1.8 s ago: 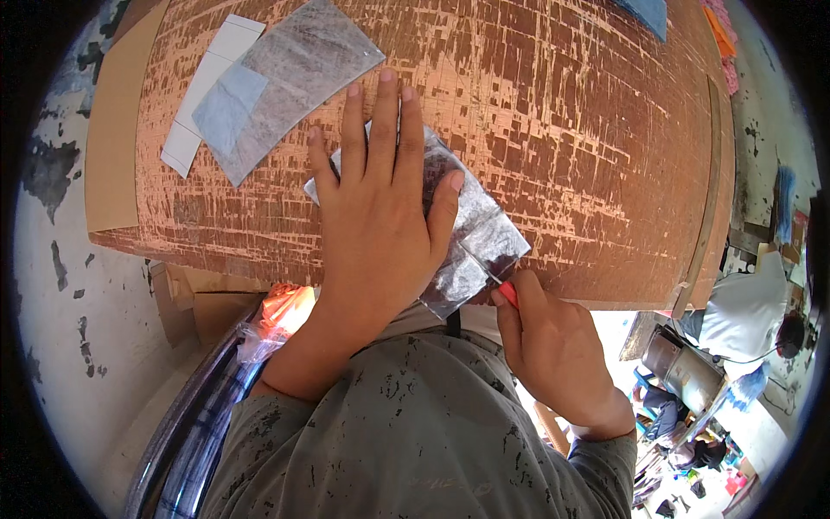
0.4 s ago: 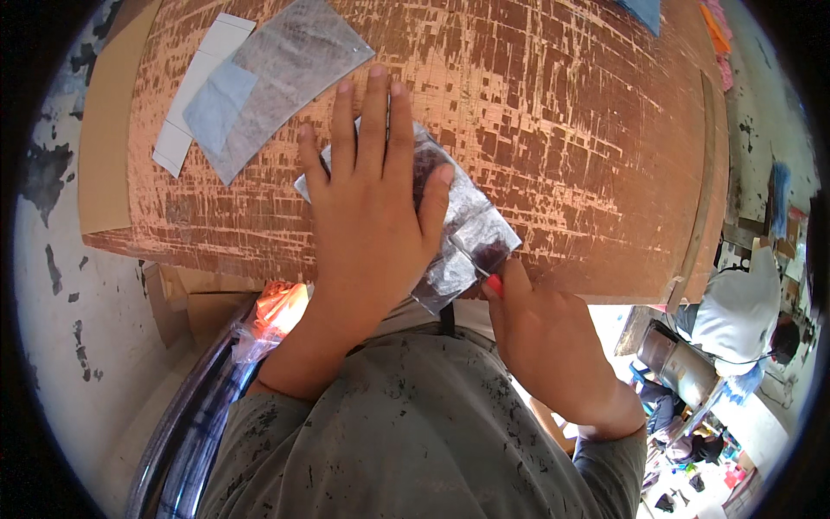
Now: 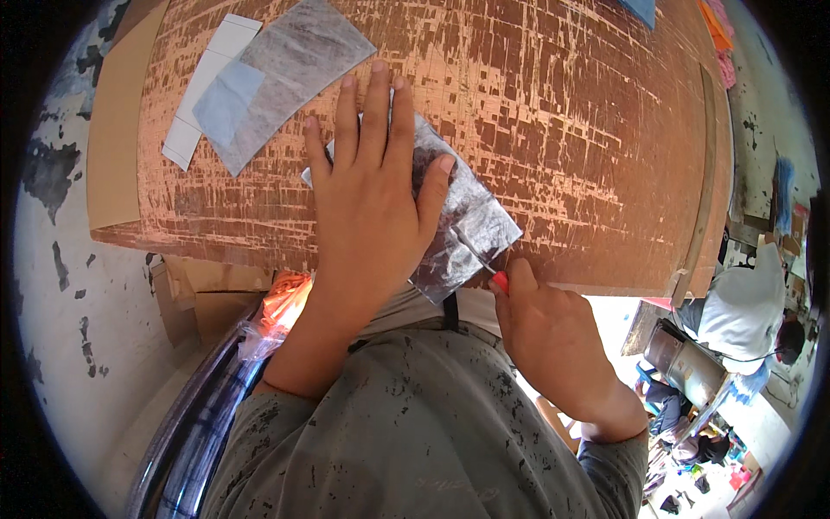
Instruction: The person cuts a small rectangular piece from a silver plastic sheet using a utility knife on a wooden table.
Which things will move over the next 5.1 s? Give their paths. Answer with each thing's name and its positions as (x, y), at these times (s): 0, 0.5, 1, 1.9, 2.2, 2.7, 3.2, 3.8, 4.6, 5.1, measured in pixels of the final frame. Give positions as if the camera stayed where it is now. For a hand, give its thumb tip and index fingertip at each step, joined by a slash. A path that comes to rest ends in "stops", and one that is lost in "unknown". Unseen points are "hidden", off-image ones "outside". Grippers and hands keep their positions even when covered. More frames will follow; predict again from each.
silver plastic sheet: (431, 205) (427, 204) (427, 203) (429, 203) (428, 208) (435, 207) (442, 207) (447, 201) (453, 188) (458, 205)
red utility knife: (503, 283) (514, 291) (542, 298) (506, 287) (497, 276) (514, 284) (580, 306) (566, 306) (496, 281) (498, 274)
right hand: (502, 292)/(519, 295) (504, 296)/(525, 300) (522, 303)/(542, 305) (495, 295)/(517, 293) (492, 288)/(511, 283) (506, 292)/(528, 295) (560, 312)/(574, 310) (541, 315)/(552, 300) (486, 290)/(507, 286) (489, 282)/(498, 260)

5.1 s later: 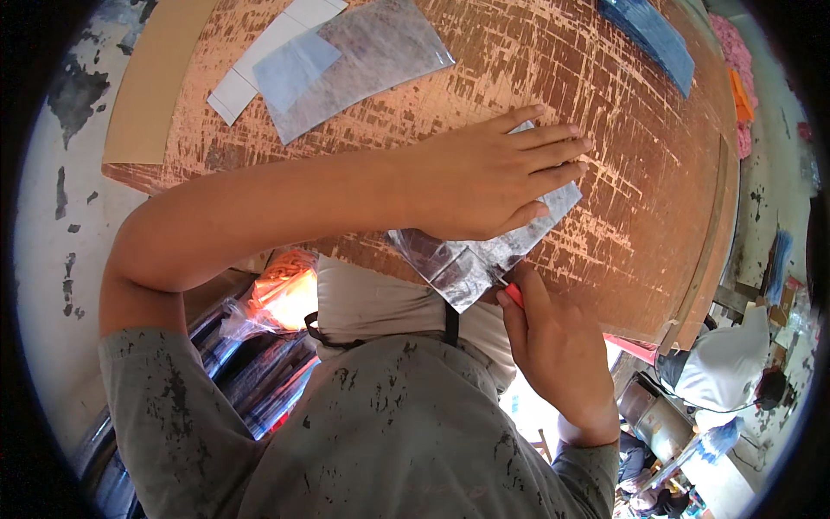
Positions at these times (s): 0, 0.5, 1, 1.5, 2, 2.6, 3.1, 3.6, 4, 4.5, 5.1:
red utility knife: (515, 295) (514, 293) (518, 294) (514, 295) (521, 298) (542, 319) (517, 294) (516, 293) (511, 292) (533, 311) (522, 301)
right hand: (506, 300)/(517, 281) (505, 301)/(523, 295) (507, 298)/(522, 288) (503, 299)/(524, 297) (513, 305)/(535, 305) (534, 324)/(553, 326) (506, 299)/(523, 300) (505, 298)/(523, 295) (502, 302)/(520, 286) (525, 317)/(543, 317) (512, 310)/(528, 304)

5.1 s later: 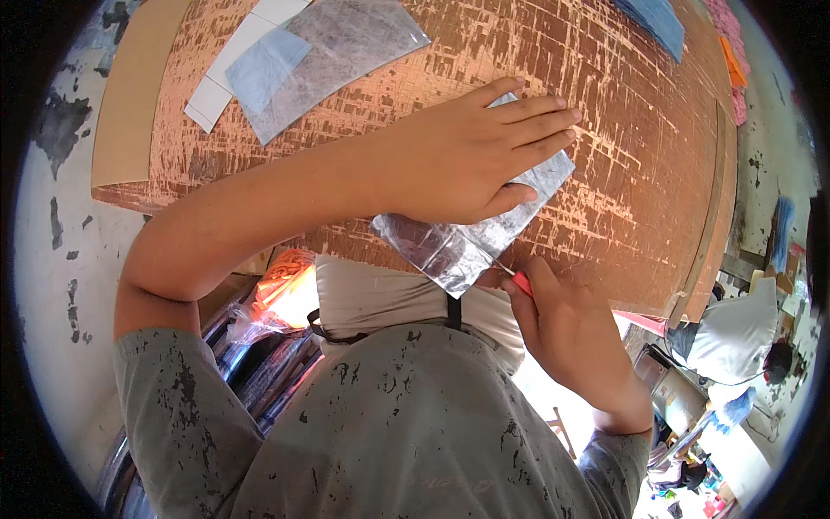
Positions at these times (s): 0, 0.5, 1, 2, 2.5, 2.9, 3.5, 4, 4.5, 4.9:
silver plastic sheet: (480, 204) (479, 205) (478, 201) (470, 160) (470, 160) (470, 160) (483, 189) (470, 181) stops
red utility knife: (523, 283) (513, 274) (507, 272) (608, 277) (605, 225) (616, 230) stops
small silver plastic rectangle: hidden hidden hidden (460, 267) (467, 317) (520, 308) (554, 264) (520, 269) (527, 263) (526, 263)
left hand: (524, 190)/(572, 133) (526, 192)/(574, 132) (522, 190)/(568, 134) (458, 219)/(491, 170) (437, 322)/(462, 303) (491, 299)/(491, 241) (468, 269)/(481, 184) (496, 308)/(527, 224) (490, 310)/(530, 197) (486, 301)/(526, 201)
right hand: (513, 292)/(529, 285) (504, 282)/(519, 267) (503, 281)/(522, 277) (578, 277)/(598, 241) (579, 241)/(621, 198) (517, 323)/(528, 305) (562, 287)/(548, 266) (525, 306)/(513, 267) (514, 305)/(551, 227) (517, 301)/(552, 224)

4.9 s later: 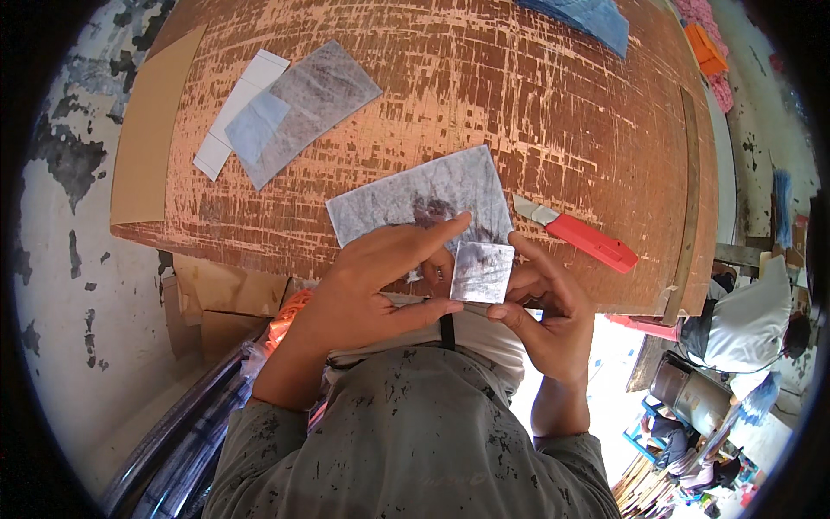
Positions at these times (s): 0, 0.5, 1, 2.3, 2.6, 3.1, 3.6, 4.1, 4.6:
small silver plastic rectangle: (481, 272) (480, 270) (516, 246) (506, 260) (489, 244) (489, 244) (489, 244) (489, 249) (483, 238)
left hand: (453, 312)/(470, 216) (450, 307)/(469, 224) (390, 268)/(387, 192) (324, 237)/(340, 192) (326, 234)/(340, 197) (315, 226)/(333, 188) (319, 227)/(333, 190) (329, 229)/(343, 192) (433, 266)/(437, 194)
right hand: (486, 312)/(508, 236) (485, 310)/(506, 234) (511, 287)/(546, 225) (506, 295)/(547, 240) (568, 361)/(596, 267) unknown

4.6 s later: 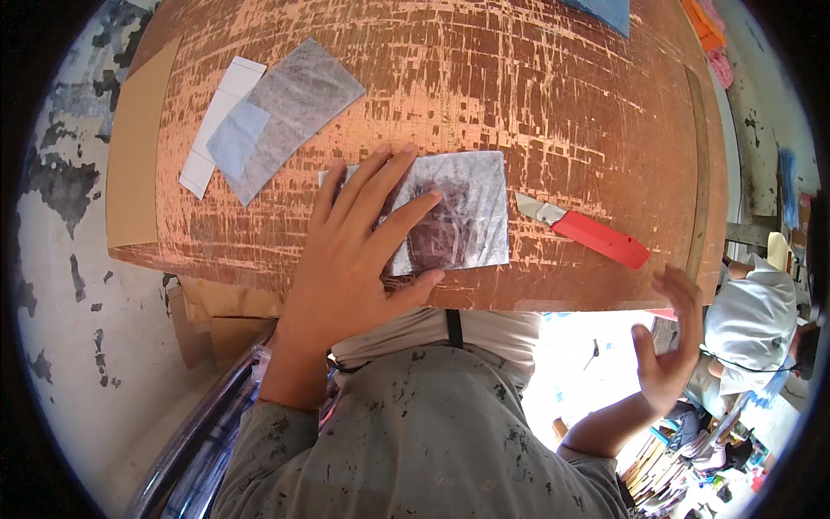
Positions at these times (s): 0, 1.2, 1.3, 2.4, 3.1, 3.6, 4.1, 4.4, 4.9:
silver plastic sheet: (425, 211) (431, 243) (432, 243) (441, 246) (440, 243) (433, 239) stops
red utility knife: (587, 232) (516, 293) (514, 294) (494, 294) (505, 310) (527, 316) (486, 285) stops
small silver plastic rectangle: (484, 240) (449, 279) (451, 280) (451, 282) (446, 281) stops
left hand: (433, 273)/(431, 197) (414, 262)/(437, 199) (415, 263)/(437, 198) (416, 267)/(441, 195) (417, 263)/(436, 196) (411, 259)/(426, 189) unknown
right hand: (617, 335)/(643, 283) (504, 306)/(511, 278) (504, 307)/(509, 281) (495, 313)/(501, 294) (514, 319)/(526, 315) (527, 330)/(537, 322) (488, 294)/(501, 291) (489, 296)/(501, 289) (495, 299)/(507, 293)

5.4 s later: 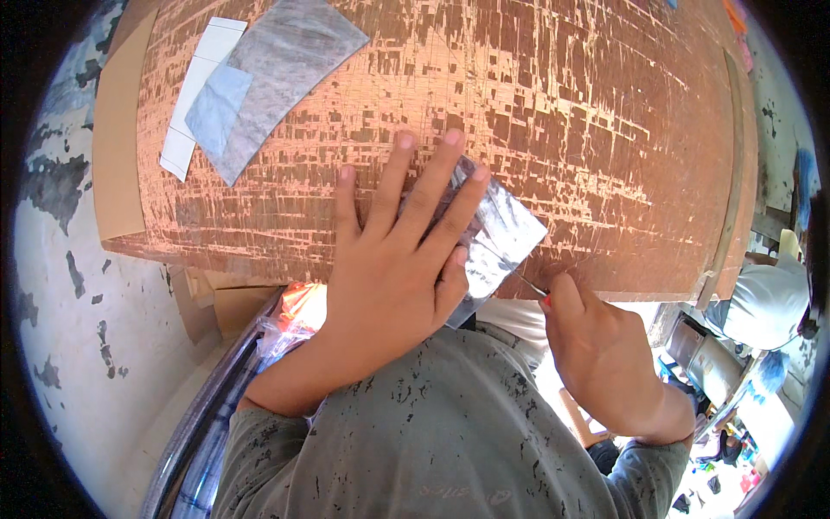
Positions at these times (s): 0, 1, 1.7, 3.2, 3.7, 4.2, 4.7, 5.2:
silver plastic sheet: (467, 228) (476, 237) (477, 239) (480, 242) (480, 241) (479, 237) (480, 239) hidden
red utility knife: (547, 301) (536, 305) (528, 294) (535, 293) (534, 296) (523, 294) (536, 296) (547, 304)
left hand: (450, 249)/(475, 174) (450, 258)/(481, 179) (453, 262)/(482, 184) (458, 261)/(491, 183) (454, 266)/(487, 187) (451, 261)/(482, 181) (454, 256)/(480, 176) unknown
right hand: (548, 311)/(564, 310) (531, 318)/(546, 306) (528, 307)/(538, 298) (532, 302)/(541, 293) (534, 304)/(542, 295) (533, 309)/(543, 301) (542, 309)/(553, 304) (547, 315)/(559, 311)

